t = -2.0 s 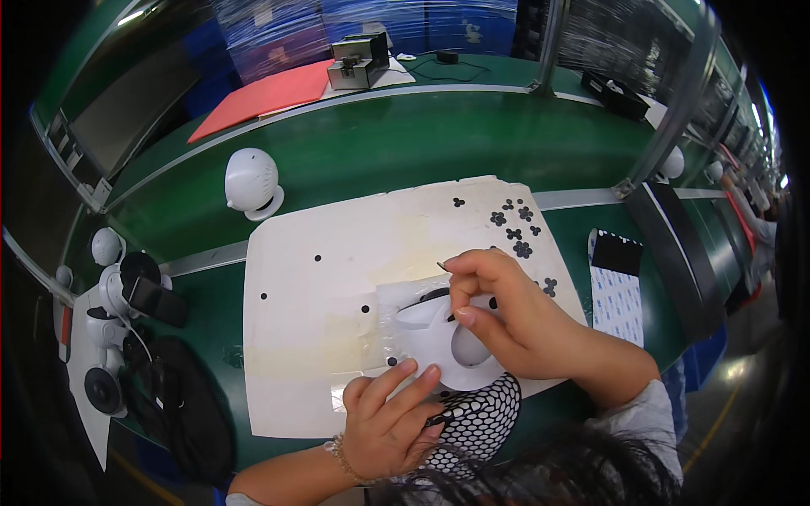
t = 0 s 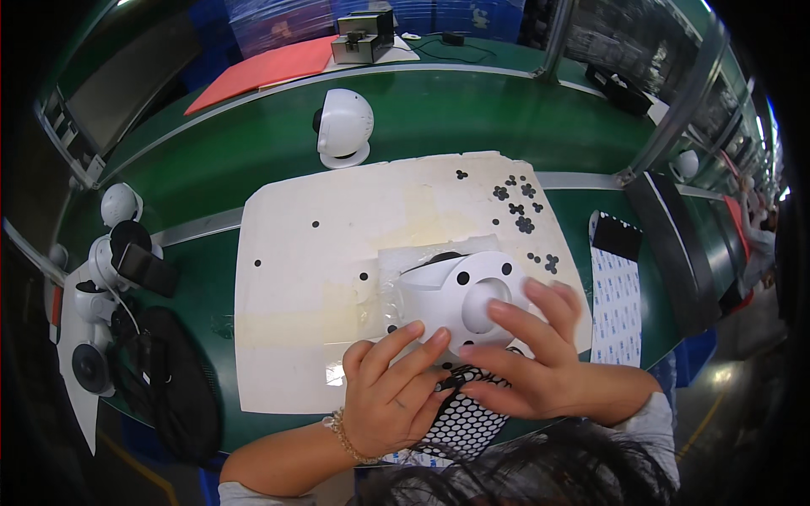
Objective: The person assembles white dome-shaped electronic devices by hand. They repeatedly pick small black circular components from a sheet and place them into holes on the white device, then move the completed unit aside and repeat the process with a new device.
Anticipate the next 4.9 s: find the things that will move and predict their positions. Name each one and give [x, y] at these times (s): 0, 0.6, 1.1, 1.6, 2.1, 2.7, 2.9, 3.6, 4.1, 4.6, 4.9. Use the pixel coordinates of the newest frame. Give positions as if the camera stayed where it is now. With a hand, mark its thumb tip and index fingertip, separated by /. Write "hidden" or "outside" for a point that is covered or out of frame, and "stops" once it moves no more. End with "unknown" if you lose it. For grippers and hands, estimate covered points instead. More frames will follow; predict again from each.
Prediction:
white dome-shaped device: [458, 304] [458, 304] [458, 304] [472, 283] [547, 130] [569, 126] stops
white dome-shaped device: [343, 126] [343, 126] [343, 126] [343, 126] [343, 126] [462, 123] [474, 195] [463, 297] stops
black honeycomb sheet of adhesive pads: [466, 415] [480, 400] [479, 402] [485, 403] [478, 395] [476, 400] [482, 403] [463, 415] [467, 411] [454, 423] [456, 419]
left hand: [439, 385]/[438, 374] [439, 383]/[436, 374] [437, 384]/[438, 375] [439, 394]/[442, 384] [447, 389]/[455, 358] [442, 388]/[449, 362] [445, 394]/[447, 369] [433, 395]/[425, 386] [433, 397]/[434, 385] stops
right hand: [476, 376]/[475, 361] [524, 332]/[522, 324] [516, 348]/[517, 334] [525, 294]/[515, 278] [538, 168]/[535, 162] [456, 130]/[462, 120] [520, 166]/[506, 173] [469, 394]/[465, 376] [472, 396]/[467, 374] [451, 408]/[440, 398] [461, 414]/[445, 404]

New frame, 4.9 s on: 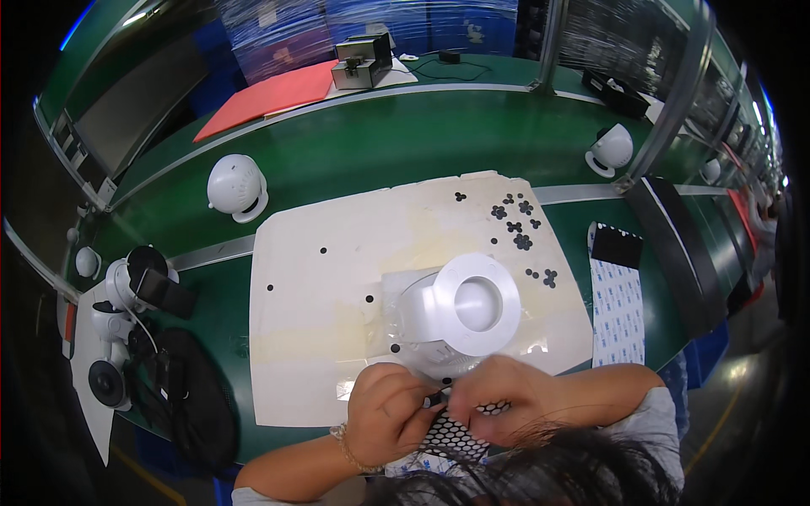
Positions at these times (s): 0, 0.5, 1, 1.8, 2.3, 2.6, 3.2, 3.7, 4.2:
black honeycomb sheet of adhesive pads: [458, 428] [457, 417] [466, 408] [477, 404] [478, 404] [478, 403] [480, 403] [480, 409] [473, 414]
right hand: [461, 422]/[442, 411] [454, 451]/[438, 431] [454, 455]/[446, 454] [508, 288]/[513, 208] [508, 289]/[517, 211] [506, 295]/[509, 231] [468, 304]/[465, 242] [468, 312]/[455, 273] [480, 361]/[482, 356]

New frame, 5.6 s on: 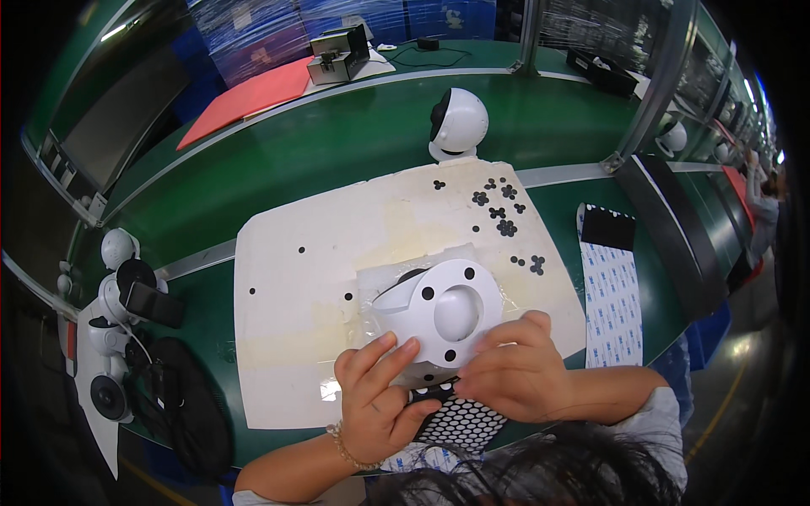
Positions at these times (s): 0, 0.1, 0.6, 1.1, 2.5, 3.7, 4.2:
white dome-shaped device: [458, 124] [458, 124] [458, 124] [458, 124] [522, 183] [428, 319] [428, 319]
black honeycomb sheet of adhesive pads: [458, 417] [457, 417] [471, 400] [470, 402] [465, 407] [442, 416] [437, 416]
left hand: [441, 403]/[399, 404] [440, 403]/[400, 404] [436, 401]/[396, 403] [435, 399]/[397, 402] [425, 411]/[430, 386] [419, 399]/[400, 397] [421, 402]/[401, 401]
right hand: [470, 396]/[463, 387] [473, 401]/[472, 399] [495, 334]/[493, 327] [507, 342]/[509, 300] [542, 155]/[542, 158] [442, 406]/[427, 379] [452, 415]/[426, 410]

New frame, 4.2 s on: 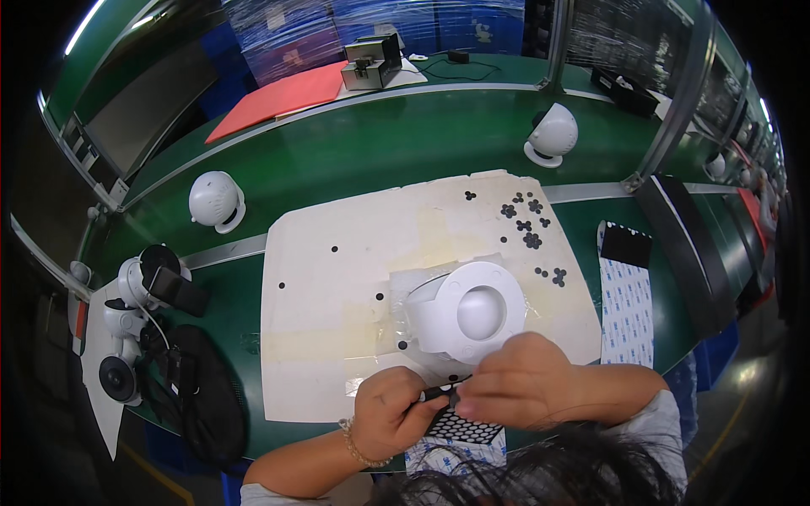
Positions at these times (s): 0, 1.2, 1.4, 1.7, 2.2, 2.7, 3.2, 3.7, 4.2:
black honeycomb sheet of adhesive pads: [461, 414] [488, 397] [488, 397] [489, 399] [488, 404] [487, 409] [478, 412] [476, 412] [470, 415]
left hand: [446, 399]/[427, 398] [454, 402]/[438, 391] [454, 402]/[436, 392] [457, 402]/[438, 392] [445, 403]/[437, 393] [446, 399]/[440, 389] [446, 395]/[438, 385] [447, 394]/[432, 388] [453, 400]/[423, 399]
right hand: [478, 411]/[456, 403] [515, 285]/[517, 208] [511, 290]/[511, 217] [514, 300]/[517, 255] [467, 307]/[451, 241] [467, 311]/[449, 262] [482, 362]/[486, 358] [477, 366]/[479, 357] [471, 405]/[465, 371]

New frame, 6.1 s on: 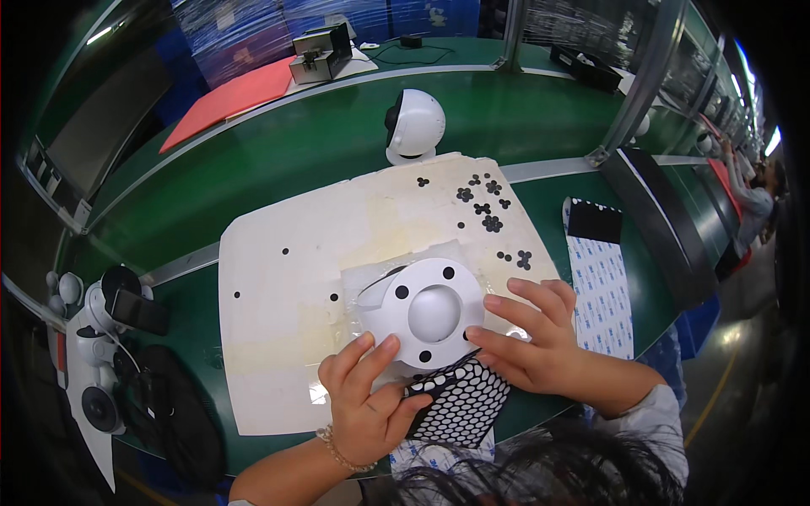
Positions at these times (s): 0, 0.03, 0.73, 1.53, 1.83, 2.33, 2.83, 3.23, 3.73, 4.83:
white dome-shaped device: [421, 314] [421, 314] [526, 121] [641, 125] stops
white dome-shaped device: [415, 125] [415, 125] [415, 125] [448, 130] [430, 283] [418, 313] stops
black honeycomb sheet of adhesive pads: [458, 402] [458, 402] [470, 396] [464, 399] [456, 386] [441, 410] [435, 410] [439, 412] [430, 393] [462, 386]
left hand: [428, 397]/[400, 394] [428, 397]/[400, 394] [431, 413]/[415, 395] [436, 417]/[433, 378] [428, 406]/[412, 377] [407, 399]/[393, 381] [409, 394]/[393, 391] [412, 406]/[410, 393] [409, 402]/[410, 390] [423, 407]/[420, 392]
right hand: [487, 359]/[481, 332] [488, 360]/[482, 330] [522, 158]/[514, 145] [453, 124]/[459, 117] [480, 236]/[466, 237] [435, 392]/[423, 370] [439, 404]/[418, 386] [439, 398]/[417, 373] [452, 414]/[430, 420] [479, 276]/[472, 190]

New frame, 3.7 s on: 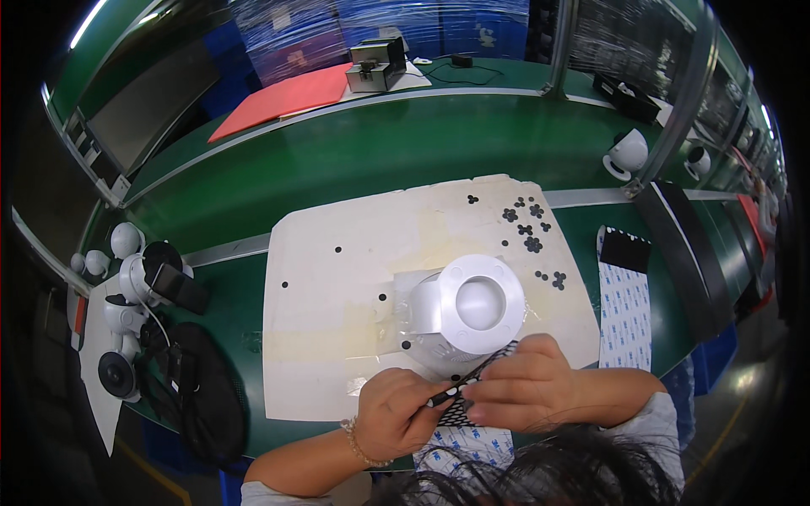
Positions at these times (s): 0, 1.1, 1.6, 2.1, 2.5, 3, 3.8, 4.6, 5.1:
black honeycomb sheet of adhesive pads: [464, 391] [493, 389] [493, 388] [491, 396] [490, 400] [486, 401] [483, 400] [479, 413] [480, 412]
left hand: [443, 398]/[447, 386] [454, 405]/[454, 391] [452, 405]/[453, 391] [456, 407]/[458, 390] [456, 405]/[460, 390] [456, 403]/[454, 389] [464, 400]/[451, 392] [460, 400]/[439, 398] [457, 397]/[451, 392]
right hand: [484, 410]/[466, 411] [520, 288]/[521, 211] [519, 298]/[503, 252] [482, 302]/[469, 258] [479, 306]/[463, 281] [488, 357]/[492, 353] [492, 385]/[491, 349] [477, 401]/[473, 389] [472, 396]/[469, 382]

